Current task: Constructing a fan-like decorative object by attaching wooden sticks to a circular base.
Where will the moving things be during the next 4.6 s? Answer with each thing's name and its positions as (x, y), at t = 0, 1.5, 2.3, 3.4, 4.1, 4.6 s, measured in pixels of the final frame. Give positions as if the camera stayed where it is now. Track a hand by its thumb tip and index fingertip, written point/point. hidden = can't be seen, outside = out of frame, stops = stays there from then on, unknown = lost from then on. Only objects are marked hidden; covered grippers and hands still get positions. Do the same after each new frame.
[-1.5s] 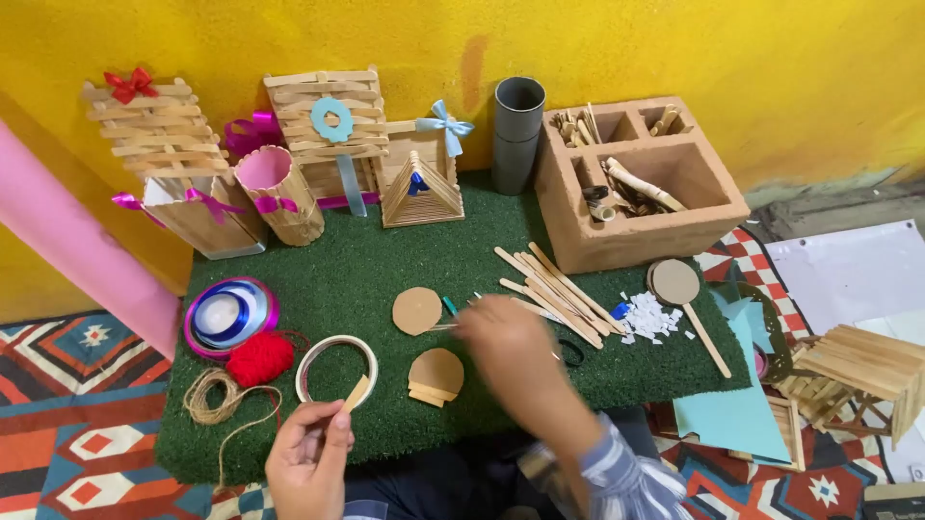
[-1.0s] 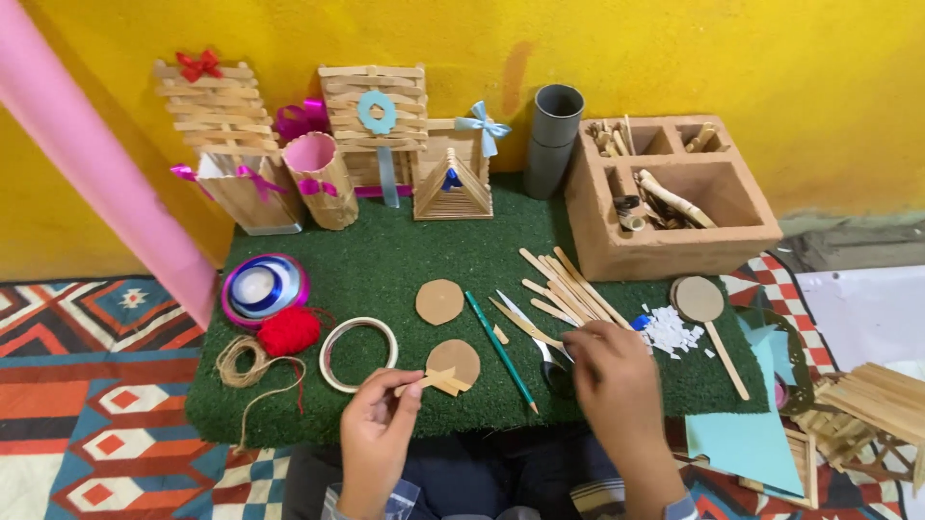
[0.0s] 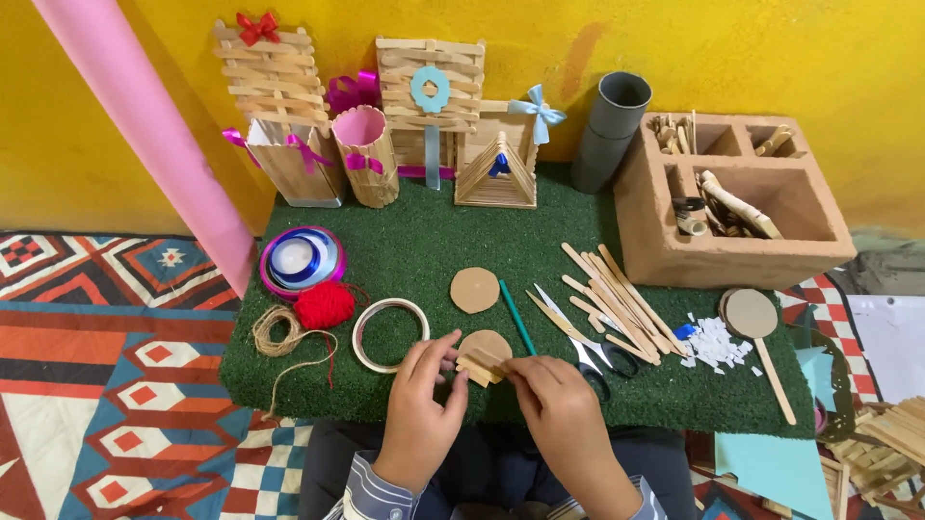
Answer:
left hand: (463, 372)/(463, 334) (474, 376)/(460, 347) (470, 383)/(467, 352) (462, 388)/(473, 353) stops
right hand: (512, 379)/(506, 365) (504, 365)/(488, 354) (508, 366)/(494, 360) (515, 376)/(502, 365) (513, 377)/(505, 368) (527, 376)/(504, 361)

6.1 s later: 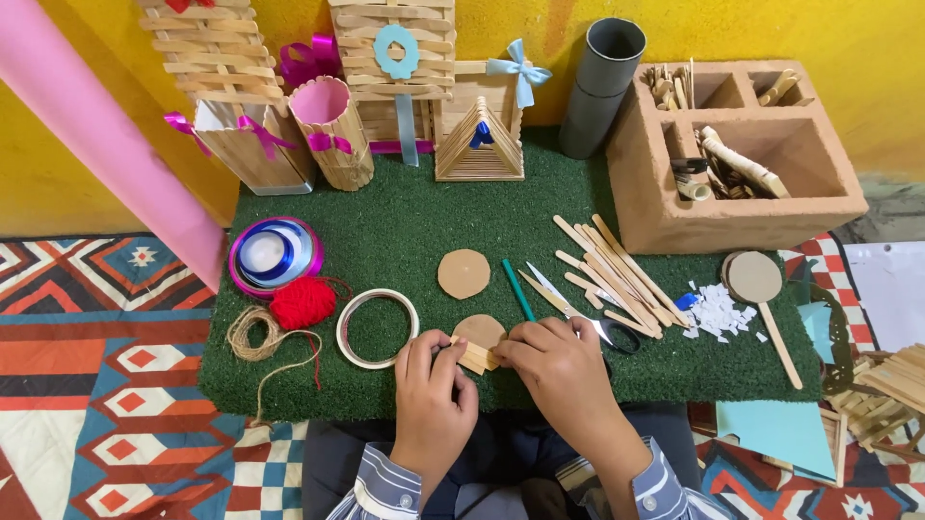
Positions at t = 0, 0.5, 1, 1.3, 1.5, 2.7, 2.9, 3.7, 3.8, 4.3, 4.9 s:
white tape roll: (377, 328) (377, 328) (377, 328) (377, 328) (377, 328) (377, 328) (377, 328) (377, 328) (377, 328) (377, 324) (478, 399)
left hand: (453, 372)/(464, 345) (475, 363)/(465, 345) (475, 362)/(468, 342) (469, 366)/(464, 352) (452, 387)/(462, 351) (472, 401)/(479, 350) (475, 396)/(476, 350) (486, 374)/(478, 356) (484, 374)/(475, 354) (404, 356)/(403, 356) (507, 451)/(498, 446)
right hand: (505, 351)/(497, 357) (507, 354)/(499, 357) (499, 357)/(503, 357) (499, 354)/(501, 355) (498, 356)/(500, 356) (515, 366)/(491, 363) (513, 370)/(491, 355) (547, 377)/(544, 369) (544, 375)/(543, 369) (629, 385)/(621, 372) (516, 455)/(526, 398)

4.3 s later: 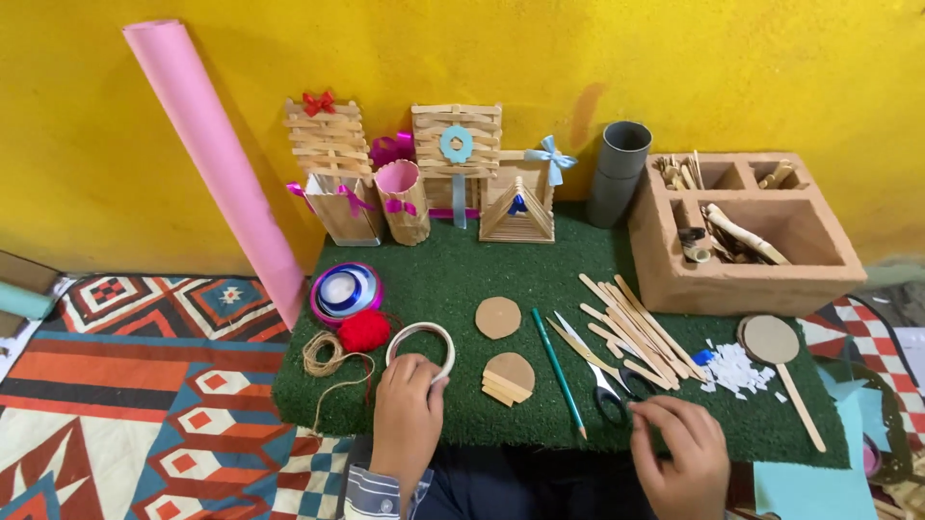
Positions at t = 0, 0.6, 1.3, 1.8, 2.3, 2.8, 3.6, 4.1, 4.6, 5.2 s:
short cut wooden stick: (506, 383) (506, 383) (506, 383) (506, 383) (499, 378) (522, 365) (539, 362) stops
white tape roll: (421, 354) (501, 418) (480, 433) (487, 472) (459, 475) (470, 474) (490, 484) (487, 484) (479, 472) (504, 486)
black-handled scissors: (597, 367) (597, 367) (597, 367) (597, 367) (597, 367) (597, 367) (596, 367) (600, 368) (658, 404) (579, 484)
left hand: (441, 379)/(440, 379) (523, 462)/(516, 457) (506, 475)/(499, 445) (492, 483)/(494, 478) (459, 468)/(460, 442) (463, 466)/(461, 437) (487, 464)/(487, 437) (484, 463)/(483, 431) (482, 473)/(475, 424) (506, 490)/(515, 440)
right hand: (638, 419)/(631, 406) (530, 460)/(541, 413) (514, 471)/(519, 456) (532, 458)/(531, 422) (530, 395)/(517, 395) (549, 380)/(547, 377) (607, 420)/(603, 394) (622, 406)/(625, 374) (672, 434)/(654, 386) outside/(585, 482)

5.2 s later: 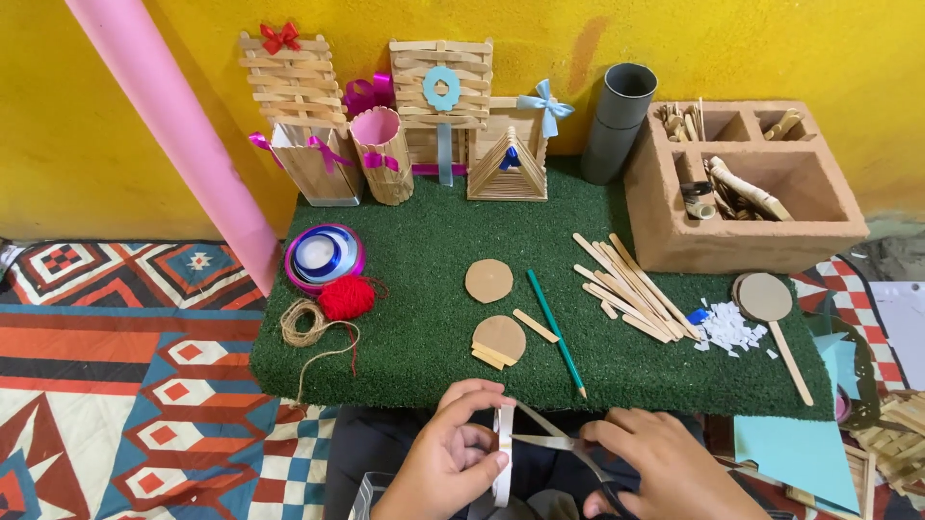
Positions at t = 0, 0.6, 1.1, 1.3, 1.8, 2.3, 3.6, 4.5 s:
white tape roll: (503, 454) (509, 475) (500, 474) (448, 437) (407, 344) stops
black-handled scissors: (572, 443) (575, 466) (573, 437) (604, 412) (639, 409) (540, 412) (533, 359) (534, 355)
small white tape strip: hidden hidden hidden hidden hidden (499, 369) (516, 304) (514, 307)
left hand: (505, 457)/(513, 407) (516, 468)/(532, 429) (504, 481)/(516, 430) (435, 434)/(445, 405) (443, 355)/(465, 325) (498, 370)/(497, 349) (505, 301)/(507, 300) (505, 303)/(504, 304)
right hand: (605, 486)/(581, 443) (639, 483)/(593, 465) (603, 485)/(589, 423) (615, 469)/(625, 406) (623, 457)/(653, 413) (519, 474)/(542, 417) (510, 394)/(532, 374) (509, 393)/(541, 380)

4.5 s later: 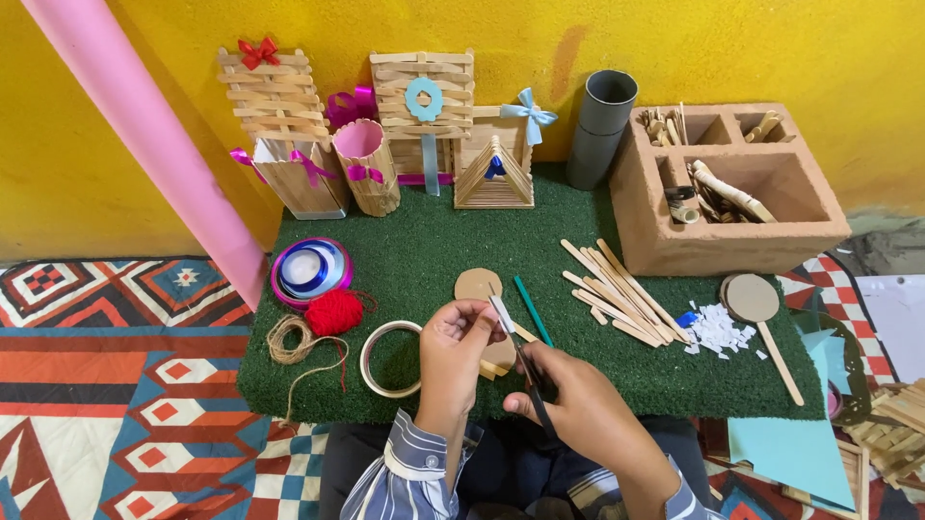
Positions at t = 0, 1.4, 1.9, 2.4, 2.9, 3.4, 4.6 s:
black-handled scissors: (522, 361) (524, 368) (533, 370) (532, 382) (532, 378) (529, 383) (552, 375)
small white tape strip: (502, 313) (498, 322) (495, 335) (492, 347) (520, 345) (524, 353) (532, 346)
left hand: (492, 310)/(492, 311) (494, 315)/(496, 322) (491, 337)/(496, 337) (493, 330)/(496, 341) (501, 330)/(507, 346) (504, 346)/(512, 355) (503, 336)/(510, 316)
right hand: (497, 401)/(530, 387) (498, 403)/(549, 404) (515, 413)/(545, 379) (504, 435)/(539, 388) (505, 428)/(535, 380) (500, 437)/(531, 378) (570, 425)/(574, 371)

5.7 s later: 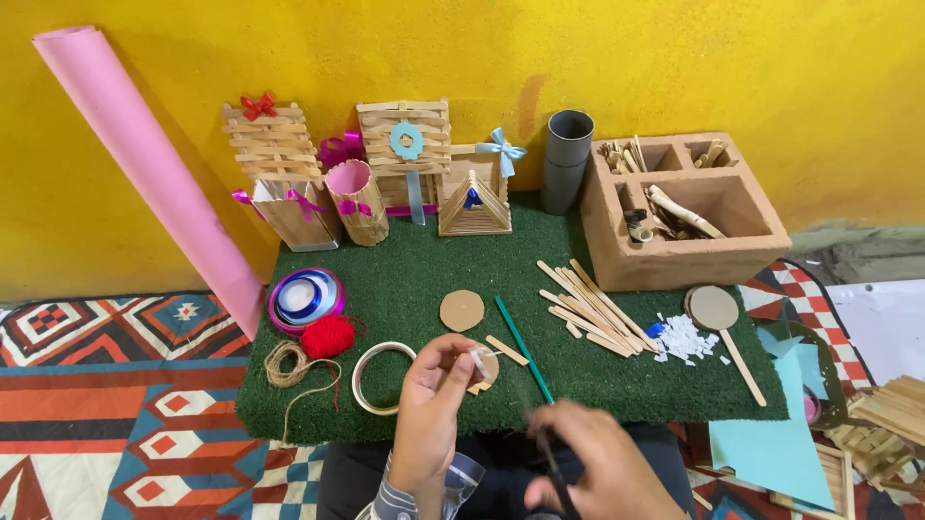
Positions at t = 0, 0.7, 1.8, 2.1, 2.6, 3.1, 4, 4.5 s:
black-handled scissors: (541, 438) (526, 411) (517, 393) (519, 396) (520, 407) (530, 384) (571, 365) (573, 358)
small white tape strip: (480, 363) (510, 376) (503, 370) (506, 376) hidden hidden (436, 306) (427, 325)
small white tape strip: hidden hidden hidden hidden hidden hidden (477, 341) (459, 363)
left hand: (469, 356)/(474, 347) (507, 367)/(507, 363) (500, 358)/(501, 356) (501, 356)/(502, 363) (485, 380)/(484, 388) (494, 382)/(481, 348) (463, 352)/(431, 314) (437, 368)/(425, 328)
right hand: (524, 501)/(528, 426) (507, 461)/(525, 437) (494, 426)/(507, 408) (491, 430)/(533, 420) (545, 447)/(518, 396) (531, 418)/(549, 379) (574, 415)/(610, 362) (590, 391)/(590, 369)

